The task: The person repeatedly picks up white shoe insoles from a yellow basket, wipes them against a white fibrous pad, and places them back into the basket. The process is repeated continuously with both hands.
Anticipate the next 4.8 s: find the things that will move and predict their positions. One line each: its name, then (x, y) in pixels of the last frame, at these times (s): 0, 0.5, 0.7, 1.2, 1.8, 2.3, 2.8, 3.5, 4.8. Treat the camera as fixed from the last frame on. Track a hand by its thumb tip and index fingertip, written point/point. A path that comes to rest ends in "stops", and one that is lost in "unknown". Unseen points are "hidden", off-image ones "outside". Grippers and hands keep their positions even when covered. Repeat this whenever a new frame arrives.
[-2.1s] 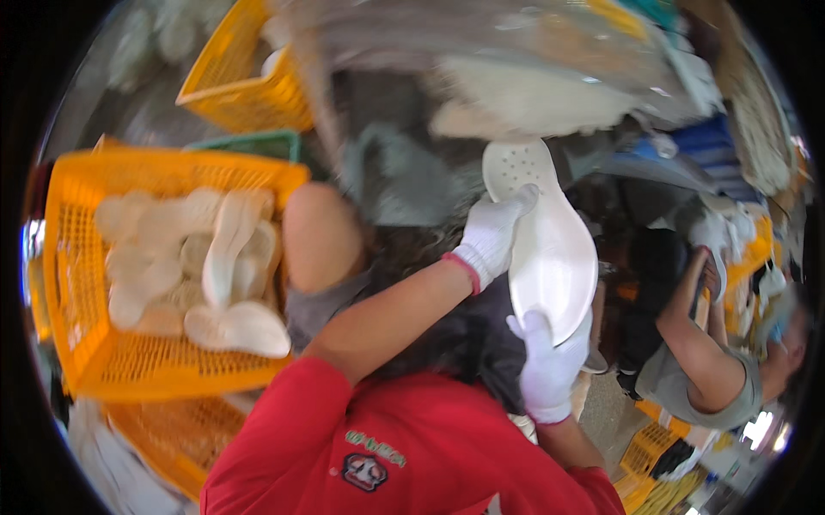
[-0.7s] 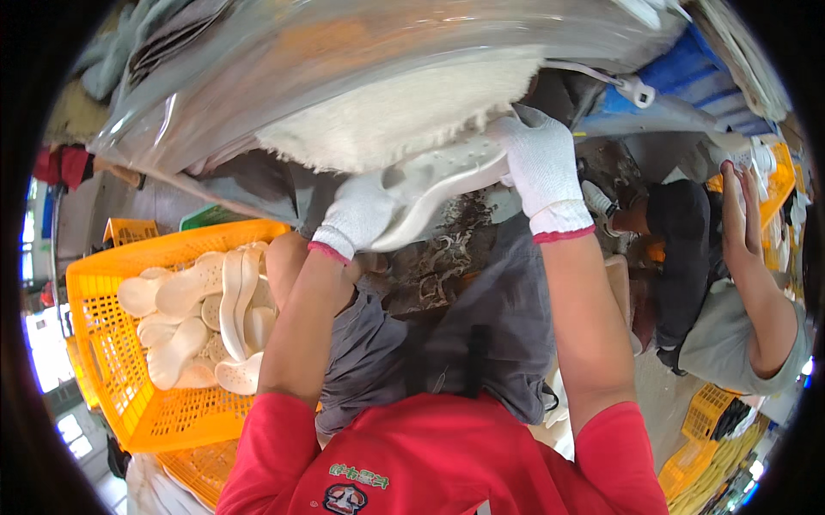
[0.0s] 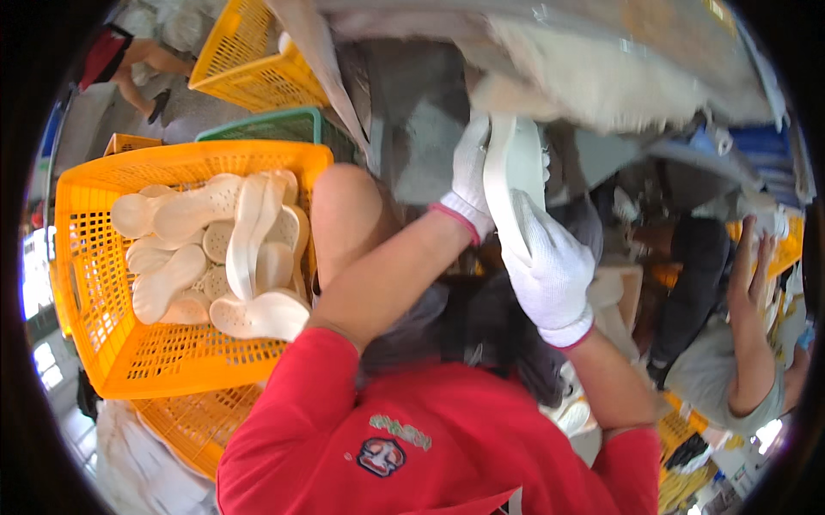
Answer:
white perforated shoe insole: (513, 183) (508, 128) (517, 216) (520, 187) (499, 127) (504, 141) (522, 162) (518, 200) hidden
left hand: (483, 108)/(529, 117) (507, 124)/(507, 114) (493, 103)/(531, 131) (471, 101)/(534, 110) (494, 108)/(497, 111) (487, 106)/(516, 103) (470, 84)/(497, 92) (494, 102)/(508, 105) (216, 252)/(212, 251)
right hand: (513, 221)/(513, 173) (488, 151)/(505, 147) (492, 213)/(494, 166) (512, 251)/(537, 205) (477, 167)/(512, 145) (479, 158)/(506, 132) (489, 166)/(482, 135) (540, 185)/(530, 168) (620, 279)/(612, 284)

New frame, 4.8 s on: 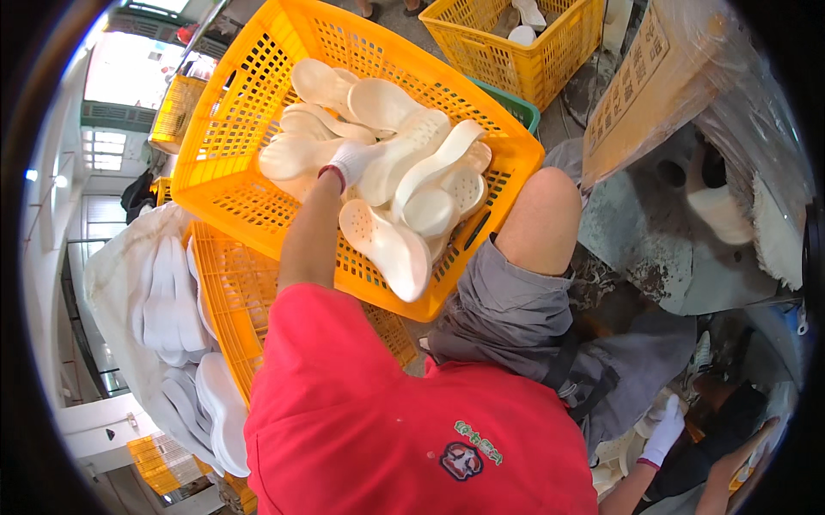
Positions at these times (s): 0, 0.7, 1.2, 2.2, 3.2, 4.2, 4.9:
white perforated shoe insole: (402, 154) (692, 338) (692, 249) (666, 256) (681, 239) (676, 252) (685, 241)
left hand: (380, 161)/(374, 158) (689, 284)/(693, 281) (678, 209)/(650, 191) (654, 249)/(651, 233) (681, 206)/(689, 207) (685, 211)/(690, 220) (680, 193)/(682, 201)
right hand: (671, 402)/(661, 403) (682, 387)/(696, 376) (738, 280)/(738, 261) (732, 252)/(732, 246) (681, 255)/(701, 243) (664, 259)/(692, 252) (668, 278)/(679, 275)

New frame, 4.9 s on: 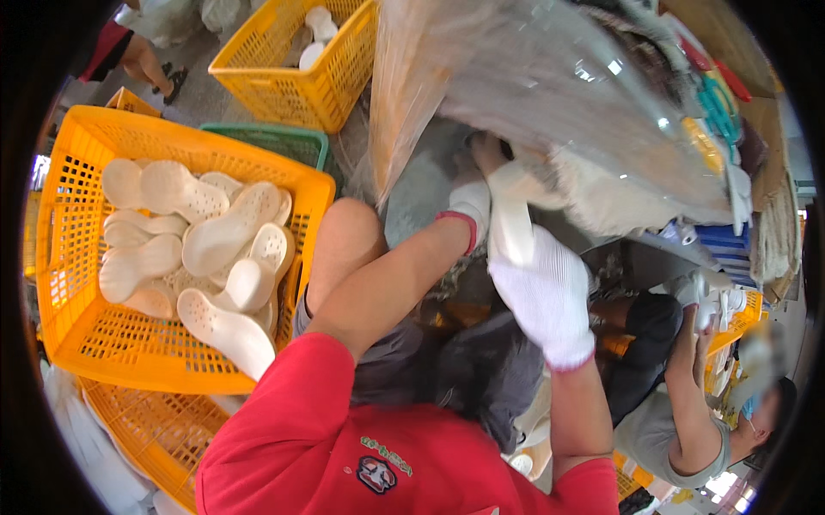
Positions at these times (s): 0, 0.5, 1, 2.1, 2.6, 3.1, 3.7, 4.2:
white perforated shoe insole: (511, 216) (494, 245) hidden hidden hidden hidden hidden hidden
white perforated shoe insole: (227, 332) (227, 332) (227, 332) (430, 312) (585, 256) (506, 266) (516, 209) (558, 247)
left hand: (494, 166)/(500, 172) (499, 160)/(513, 175) (527, 310)/(523, 290) (371, 322)/(331, 243) (563, 224)/(562, 201) (528, 245)/(521, 216) (478, 200)/(447, 177) (550, 221)/(548, 221)
right hand: (498, 267)/(512, 258) (512, 255)/(517, 232) (538, 381)/(533, 377) (524, 333)/(499, 308) (594, 287)/(615, 262) (566, 206)/(568, 192) (581, 210)/(587, 201) (566, 294)/(568, 262)

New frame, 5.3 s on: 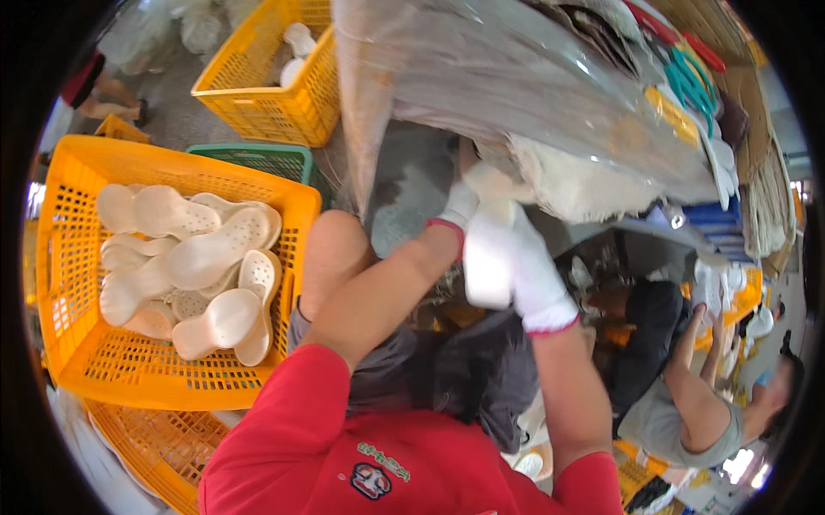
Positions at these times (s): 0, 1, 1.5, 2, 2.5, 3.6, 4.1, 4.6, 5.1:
white perforated shoe insole: (490, 245) (492, 256) (500, 287) (580, 365) hidden hidden hidden hidden hidden
white perforated shoe insole: (217, 323) (217, 323) (217, 323) (217, 323) (216, 328) (577, 293) (473, 253) (562, 211) (540, 275)
left hand: (465, 145)/(508, 165) (456, 179)/(496, 195) (454, 188)/(491, 191) (487, 221)/(484, 242) (270, 285)/(241, 254) (543, 211)/(551, 210) (474, 247)/(457, 207) (545, 202)/(533, 191) (554, 232)/(544, 211)
right hand: (470, 246)/(479, 205) (460, 279)/(490, 236) (506, 326)/(513, 293) (548, 397)/(549, 386) (569, 375)/(571, 367) (575, 336)/(607, 313) (549, 194)/(544, 188) (557, 235)/(598, 209) (537, 265)/(562, 226)

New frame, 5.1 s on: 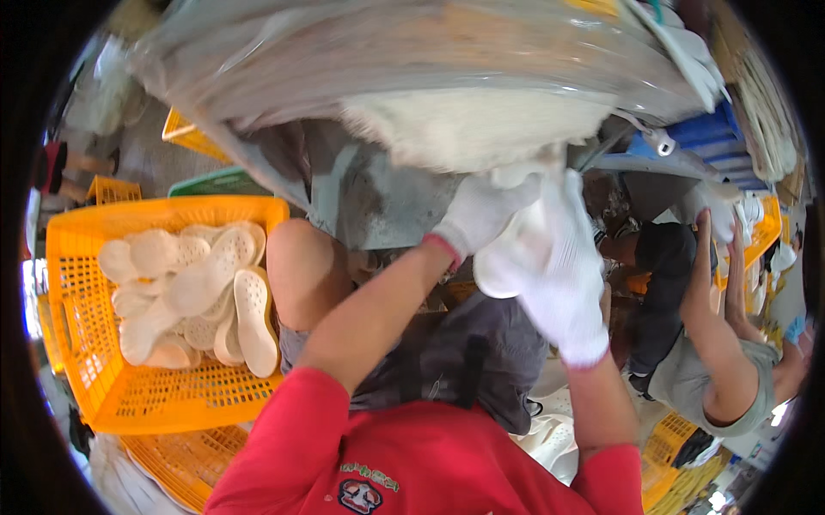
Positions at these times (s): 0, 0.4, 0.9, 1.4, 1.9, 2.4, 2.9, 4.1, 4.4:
white perforated shoe insole: (516, 238) (440, 234) (442, 176) (444, 189) (443, 232) (438, 196) (444, 231) (604, 375) hidden
left hand: (527, 187)/(515, 166) (413, 155)/(470, 167) (444, 175)/(439, 162) (435, 157)/(459, 157) (426, 142)/(468, 165) (439, 158)/(454, 156) (424, 164)/(455, 161) (474, 213)/(460, 228) (492, 261)/(486, 251)
right hand: (504, 228)/(527, 178) (440, 267)/(435, 231) (425, 199)/(442, 186) (424, 209)/(435, 187) (430, 286)/(473, 220) (417, 224)/(450, 196) (431, 226)/(445, 180) (580, 409)/(591, 400) (564, 403)/(571, 400)

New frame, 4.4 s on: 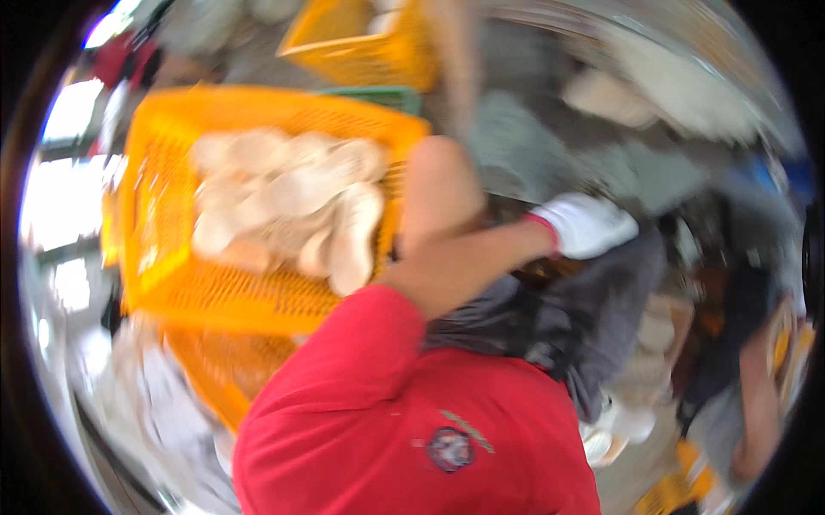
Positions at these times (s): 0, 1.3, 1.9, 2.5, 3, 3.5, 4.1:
white perforated shoe insole: (355, 237) (547, 229) (656, 161) (676, 205) (591, 149) (652, 187) (596, 170)
left hand: (618, 237)/(612, 227) (470, 179)/(479, 157) (628, 116)/(621, 122) (652, 158)/(648, 152) (554, 142)/(537, 118) (649, 168)/(644, 167) (579, 111)/(606, 121)
right hand: (615, 411)/(620, 411) (617, 284)/(634, 244) (684, 188)/(695, 163) (663, 221)/(708, 207) (673, 140)/(669, 133) (643, 239)/(659, 188) (595, 186)/(605, 165)

